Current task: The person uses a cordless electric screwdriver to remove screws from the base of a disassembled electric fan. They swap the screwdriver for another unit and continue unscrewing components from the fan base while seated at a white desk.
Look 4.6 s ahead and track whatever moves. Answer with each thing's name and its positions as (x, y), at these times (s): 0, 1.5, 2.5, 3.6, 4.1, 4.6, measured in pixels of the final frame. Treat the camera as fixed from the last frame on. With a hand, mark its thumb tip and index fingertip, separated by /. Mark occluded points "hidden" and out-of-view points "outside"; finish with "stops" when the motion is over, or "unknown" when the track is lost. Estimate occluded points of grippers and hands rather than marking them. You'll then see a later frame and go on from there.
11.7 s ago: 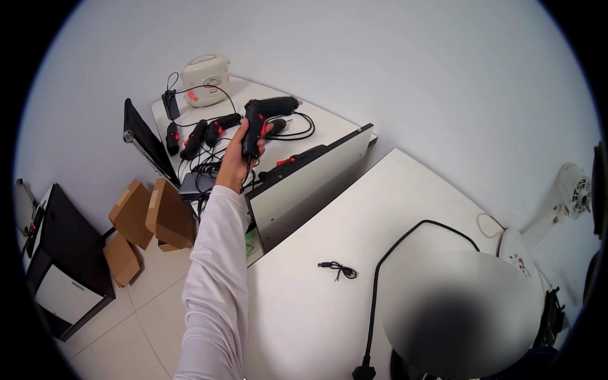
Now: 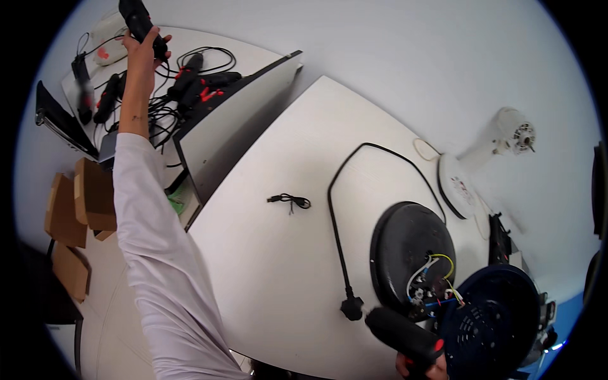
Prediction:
black and red pistol-grip cordless screwdriver: (407, 337) (296, 269) (296, 269) (296, 269) (296, 269) (295, 278)
black and red straight cordless screwdriver: (142, 26) (264, 13) (262, 45) (365, 117) (374, 167) (379, 168)
thin black charging cable: (165, 68) hidden (215, 63) hidden hidden (203, 63)
left hand: (160, 26)/(141, 26) (245, 44)/(229, 22) (222, 66)/(215, 67) (188, 58)/(184, 59) (201, 60)/(198, 64) (201, 64)/(199, 60)
right hand: (429, 368)/(407, 354) (269, 25)/(290, 41) (261, 32)/(260, 41) (354, 99)/(356, 110) (365, 158)/(375, 166) (318, 274)/(278, 270)

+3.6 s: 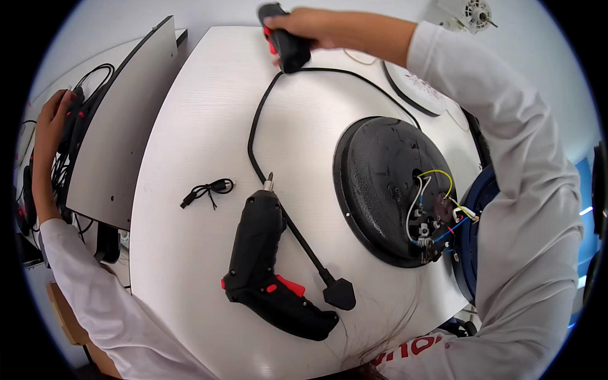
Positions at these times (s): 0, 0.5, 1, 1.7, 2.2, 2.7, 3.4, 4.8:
black and red pistol-grip cordless screwdriver: (253, 271) (253, 271) (261, 292) (196, 28) (165, 42) (147, 53) (135, 54) hidden
black and red straight cordless screwdriver: (283, 38) (319, 94) stops
thin black charging cable: hidden hidden (83, 87) (92, 94) (100, 98) (99, 96) (96, 94) hidden
left hand: (69, 93)/(70, 95) (79, 85)/(82, 90) (80, 89)/(79, 87) (90, 102)/(90, 95) (99, 105)/(101, 97) (98, 103)/(100, 98) (94, 101)/(90, 100) (54, 97)/(43, 112)
right hand: (260, 23)/(271, 36) (302, 88)/(322, 92) (290, 273)/(236, 290) (209, 48)/(195, 21) (177, 62)/(156, 41) (163, 66)/(146, 48) (162, 66)/(147, 49) (220, 9)/outside

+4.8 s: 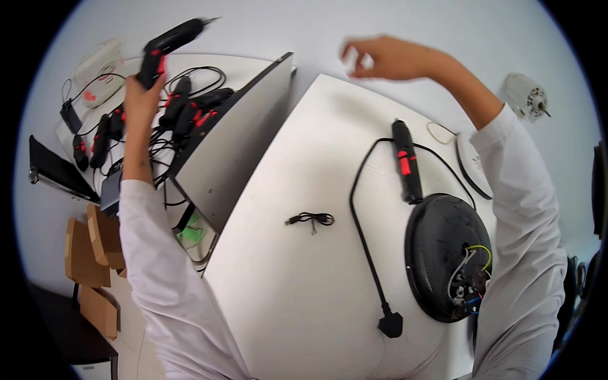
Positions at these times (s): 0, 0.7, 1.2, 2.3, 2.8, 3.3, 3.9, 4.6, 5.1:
black and red pistol-grip cordless screwdriver: (161, 47) (127, 113) (126, 125) stops
black and red straight cordless screwdriver: (407, 161) (418, 154) hidden hidden hidden outside outside outside outside
long metal screwdriver bit: hidden hidden hidden hidden hidden hidden (545, 261) (535, 244) (546, 282)
left hand: (166, 74)/(147, 80) (141, 134)/(123, 132) (372, 319)/(380, 294) unknown
right hand: (350, 75)/(347, 59) (401, 142)/(401, 153) unknown

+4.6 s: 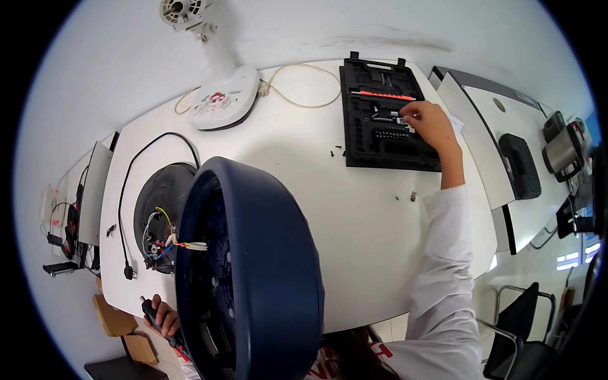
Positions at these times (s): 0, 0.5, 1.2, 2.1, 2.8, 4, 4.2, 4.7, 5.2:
black and red straight cordless screwdriver: (166, 328) (183, 334) outside outside outside (91, 219) (112, 207) (133, 195) (126, 206)
long metal screwdriver bit: (403, 117) (372, 195) outside outside (133, 319) (117, 259) (134, 247) (153, 241) (147, 247)
left hand: (144, 316)/(152, 308) (152, 313)/(160, 303) outside outside (146, 373)/(147, 332) (159, 293)/(141, 281) (170, 281)/(148, 262) (176, 281)/(156, 260) unknown
right hand: (407, 117)/(405, 112) (391, 107)/(392, 101) outside outside outside/(206, 369) (70, 225)/(83, 185) (95, 215)/(105, 174) (116, 208)/(129, 161) (109, 222)/(121, 169)

